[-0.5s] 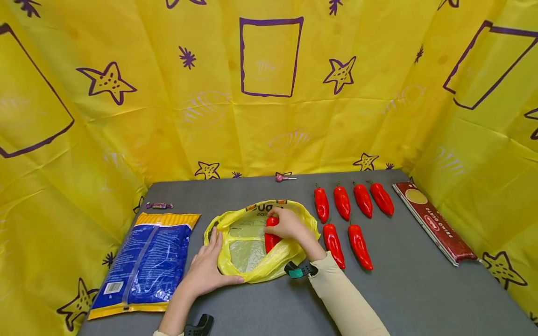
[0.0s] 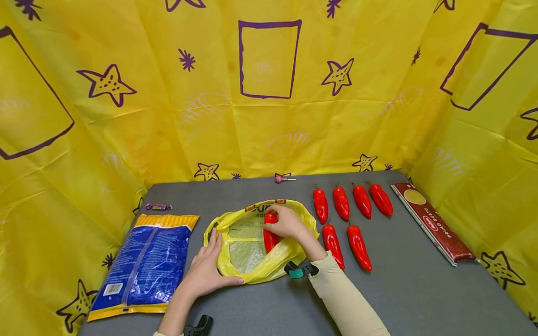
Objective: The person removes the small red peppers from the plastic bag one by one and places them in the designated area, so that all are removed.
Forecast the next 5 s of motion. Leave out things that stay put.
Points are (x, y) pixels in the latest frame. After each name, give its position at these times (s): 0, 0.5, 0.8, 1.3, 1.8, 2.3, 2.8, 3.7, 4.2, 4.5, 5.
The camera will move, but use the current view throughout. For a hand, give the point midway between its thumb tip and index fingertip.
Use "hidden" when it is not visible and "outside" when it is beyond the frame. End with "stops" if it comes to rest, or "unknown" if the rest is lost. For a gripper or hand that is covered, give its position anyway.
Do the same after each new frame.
small red pepper: (271, 234) (271, 231) (271, 228) (274, 224) (288, 223) (314, 224) (352, 228) (382, 247) stops
right hand: (261, 221) (262, 217) (261, 213) (265, 206) (279, 206) (306, 208) (346, 213) (377, 231) stops

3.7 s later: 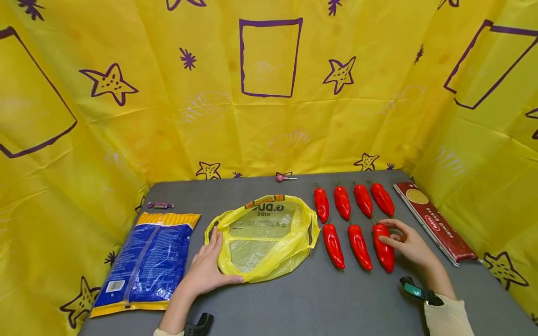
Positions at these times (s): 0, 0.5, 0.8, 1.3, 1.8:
left hand: (227, 255) (228, 255) (228, 255) (228, 252) (209, 234)

